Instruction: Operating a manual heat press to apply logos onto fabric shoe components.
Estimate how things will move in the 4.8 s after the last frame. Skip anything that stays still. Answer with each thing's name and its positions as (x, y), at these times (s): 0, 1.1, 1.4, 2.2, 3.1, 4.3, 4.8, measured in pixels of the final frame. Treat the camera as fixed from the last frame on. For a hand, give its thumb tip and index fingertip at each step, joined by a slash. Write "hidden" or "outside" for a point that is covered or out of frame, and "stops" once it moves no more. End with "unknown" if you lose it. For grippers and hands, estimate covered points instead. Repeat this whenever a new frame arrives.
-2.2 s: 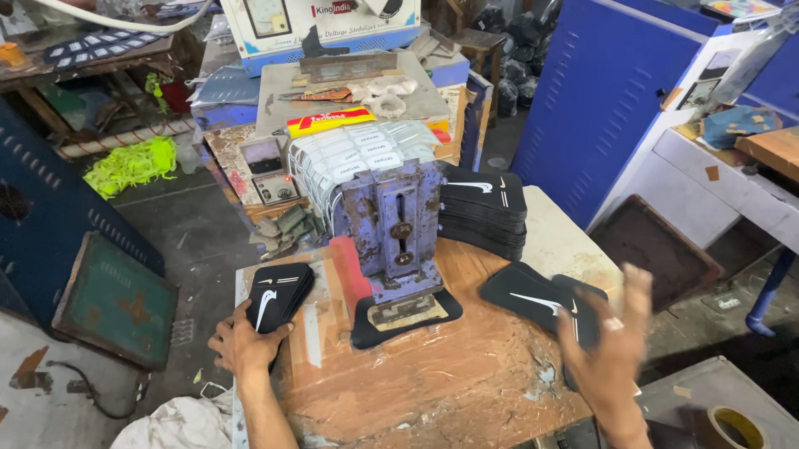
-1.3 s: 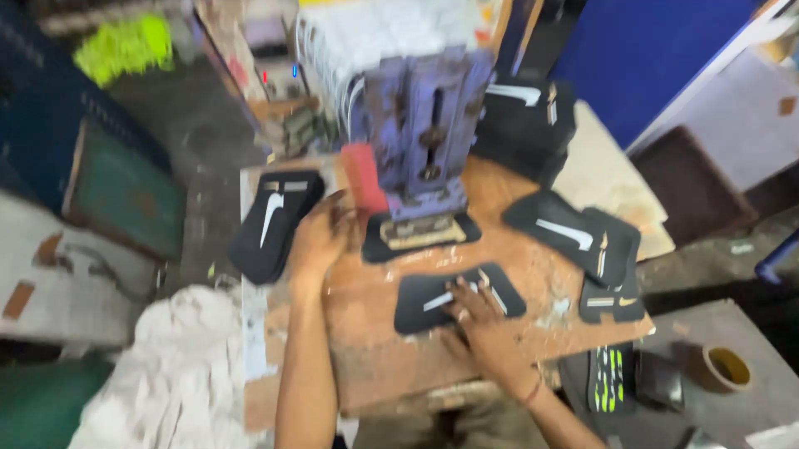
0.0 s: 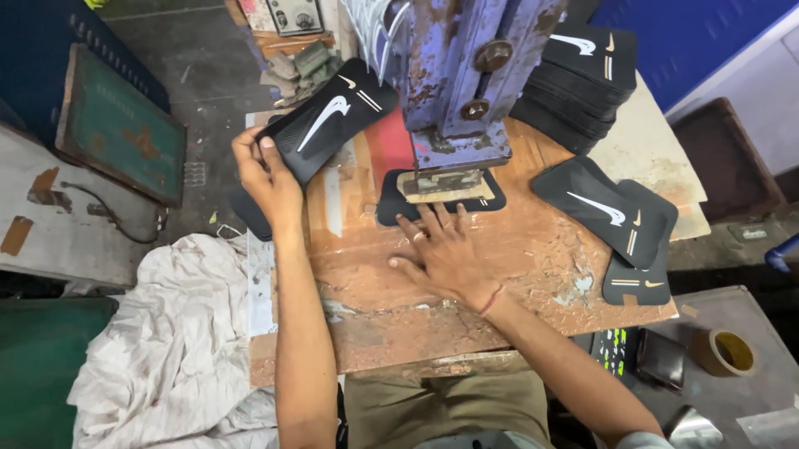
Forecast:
black fabric shoe piece with white swoosh: (327, 122) (284, 157) (295, 168) stops
black fabric shoe piece with white swoosh: (439, 197) (445, 199) (445, 199) (445, 199) (445, 199) (451, 193) (391, 160)
black fabric shoe piece with white swoosh: (597, 208) (597, 208) (597, 208) (489, 274) (476, 269) stops
left hand: (265, 141)/(263, 132) (251, 173)/(238, 157) (309, 181)/(258, 149) (317, 192)/(270, 154) (386, 197)/(382, 178) (391, 184)/(382, 176) (361, 151)/(360, 146)
right hand: (393, 265)/(402, 218) (433, 326)/(438, 286) (458, 308)/(462, 271) (459, 312)/(467, 283) (447, 303)/(454, 277) stops

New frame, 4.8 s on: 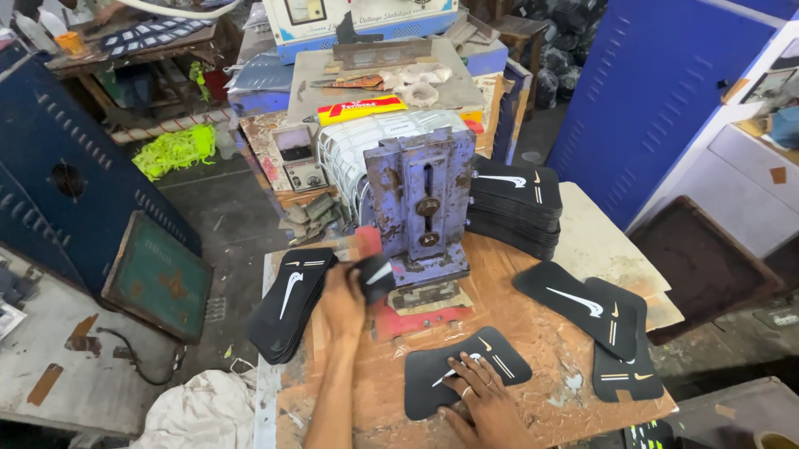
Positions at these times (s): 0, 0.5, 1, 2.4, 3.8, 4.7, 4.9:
black fabric shoe piece with white swoosh: (372, 277) (293, 279) (288, 288) stops
black fabric shoe piece with white swoosh: (467, 370) (465, 369) (466, 370) (449, 330) (430, 306) stops
black fabric shoe piece with white swoosh: (576, 303) (576, 303) (576, 303) (576, 303) (576, 303) (561, 303) (479, 373)
left hand: (355, 272)/(355, 268) (258, 298)/(251, 282) (316, 304)/(277, 276) (371, 308)/(365, 297) (322, 305)/(282, 277) stops
right hand: (442, 411)/(448, 383) (442, 411)/(448, 381) (443, 407)/(448, 379) (418, 406)/(418, 350) (432, 431)/(434, 391) (548, 334)/(553, 319) (462, 415)/(467, 381)

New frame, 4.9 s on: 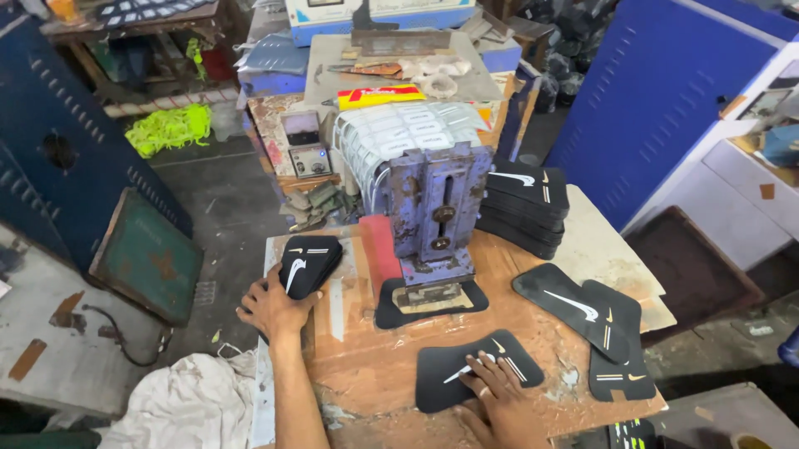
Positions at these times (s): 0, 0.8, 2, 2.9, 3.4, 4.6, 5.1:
black fabric shoe piece with white swoosh: (431, 301) (431, 301) (430, 298) (332, 246) (329, 243) (296, 276) (292, 287)
black fabric shoe piece with white swoosh: (478, 370) (469, 361) (467, 367) (427, 303) stops
black fabric shoe piece with white swoosh: (572, 308) (572, 308) (572, 308) (572, 308) (572, 308) (561, 302) (467, 362)
left hand: (321, 297)/(279, 265) (325, 291)/(279, 261) (384, 295)/(381, 284) (283, 262)/(278, 256) (282, 259)/(277, 253) (270, 283)/(244, 264) (369, 280)/(364, 266)
right hand: (459, 411)/(465, 377) (451, 399)/(456, 369) (451, 409)/(454, 375) (390, 369)/(396, 324) (425, 426)/(422, 380) (552, 323)/(556, 315) (445, 404)/(447, 373)

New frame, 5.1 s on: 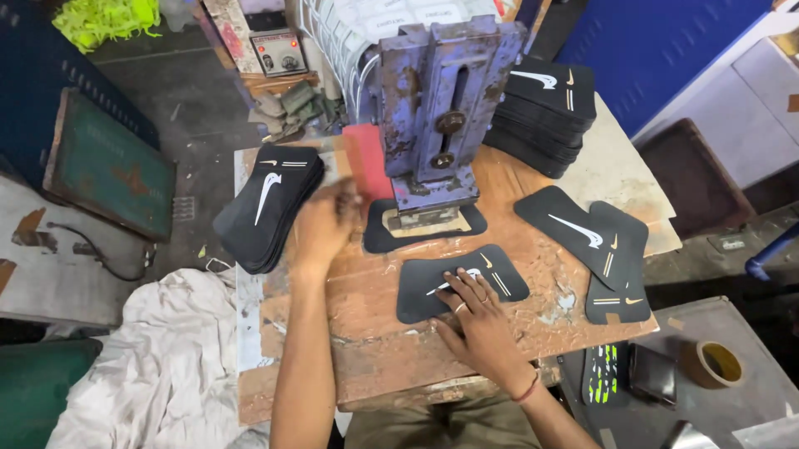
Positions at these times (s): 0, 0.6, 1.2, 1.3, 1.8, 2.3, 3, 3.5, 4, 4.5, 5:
black fabric shoe piece with white swoosh: (424, 222) (424, 219) (294, 158) (286, 160) (279, 155) (277, 154) (270, 196) stops
black fabric shoe piece with white swoosh: (461, 282) (461, 281) (425, 223) (423, 223) (423, 222) (423, 222) (423, 222) (423, 222) (423, 222) (426, 217) (329, 169)
black fabric shoe piece with white swoosh: (574, 232) (574, 232) (574, 232) (574, 232) (574, 232) (574, 232) (560, 227) (460, 288) (460, 289) (461, 288) (429, 230)
left hand: (355, 195)/(348, 180) (372, 210)/(368, 202) (252, 179)/(248, 171) (231, 182)/(227, 174) (222, 182)/(215, 174) (222, 184)/(215, 176) (247, 206)/(224, 194) (299, 222)/(248, 183) (369, 212)/(367, 198) (374, 211)/(370, 200) (288, 180)/(289, 170)
right hand: (436, 322)/(440, 293) (435, 328)/(438, 293) (385, 287)/(390, 238) (384, 292)/(388, 242) (413, 345)/(410, 297) (418, 351)/(418, 307) (553, 239)/(559, 225) (435, 330)/(443, 304) (435, 331)/(444, 303) (434, 332)/(442, 301) (394, 307)/(398, 252)

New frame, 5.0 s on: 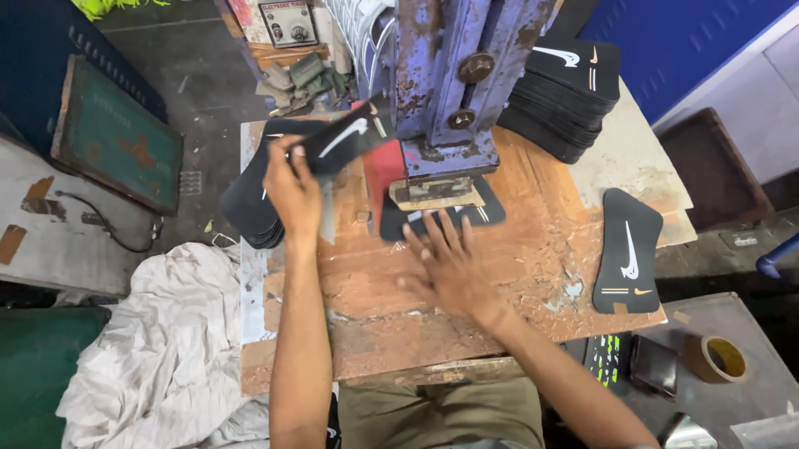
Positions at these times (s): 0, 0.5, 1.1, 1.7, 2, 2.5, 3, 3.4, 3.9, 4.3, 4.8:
black fabric shoe piece with white swoosh: (342, 140) (312, 125) (306, 123) (289, 153) (270, 167) (280, 173) (279, 175) (279, 175) (279, 175) hidden hidden
black fabric shoe piece with white swoosh: (441, 210) (435, 202) (441, 204) (441, 204) (441, 204) (441, 204) (441, 204) (443, 202) (363, 146) (335, 125) (325, 122)
black swoosh shoe piece with brown tape: (627, 251) (627, 251) (627, 251) (659, 237) (643, 252) (476, 282) (476, 279) (473, 279) (448, 210) stops
left hand: (299, 150)/(300, 140) (252, 147)/(247, 139) (246, 149)/(240, 140) (262, 172)/(245, 150) (243, 192)/(230, 169) (326, 157)/(303, 124) (385, 190)/(382, 171) (387, 190)/(385, 177) (325, 152)/(326, 145) (273, 144)/(268, 136) (267, 143)/(261, 136)
right hand: (401, 285)/(408, 231) (389, 266)/(398, 222) (422, 333)/(425, 289) (573, 255)/(603, 233) (633, 253)/(644, 248) (463, 319)/(469, 297) (462, 318)/(470, 297) (453, 327)/(461, 295) (406, 286)/(413, 233) (394, 269)/(405, 224) (430, 332)/(432, 288)

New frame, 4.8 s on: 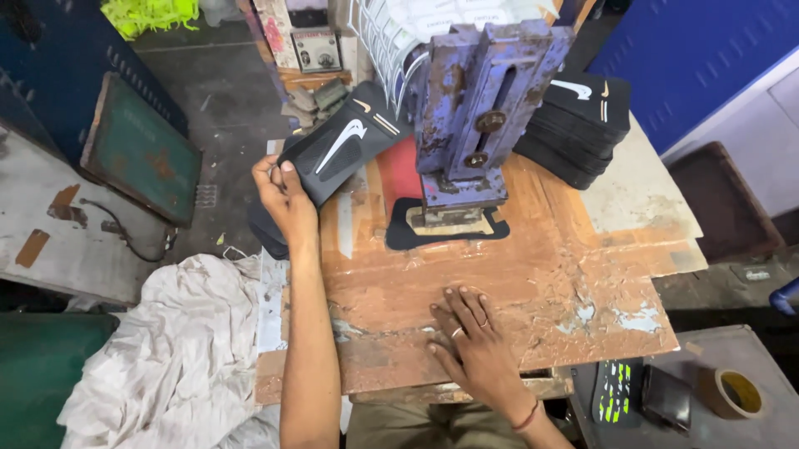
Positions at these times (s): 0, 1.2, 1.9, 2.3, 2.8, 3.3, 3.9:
black fabric shoe piece with white swoosh: (340, 146) (306, 190) stops
black swoosh shoe piece with brown tape: (447, 222) (447, 222) (447, 222) (447, 222) (453, 222) (355, 156) (337, 153)
left hand: (285, 165)/(279, 158) (317, 202)/(271, 174) (332, 206)/(273, 161) (392, 216)/(385, 206) (397, 205)/(397, 194) (305, 171)/(303, 164) (280, 171)/(275, 162)

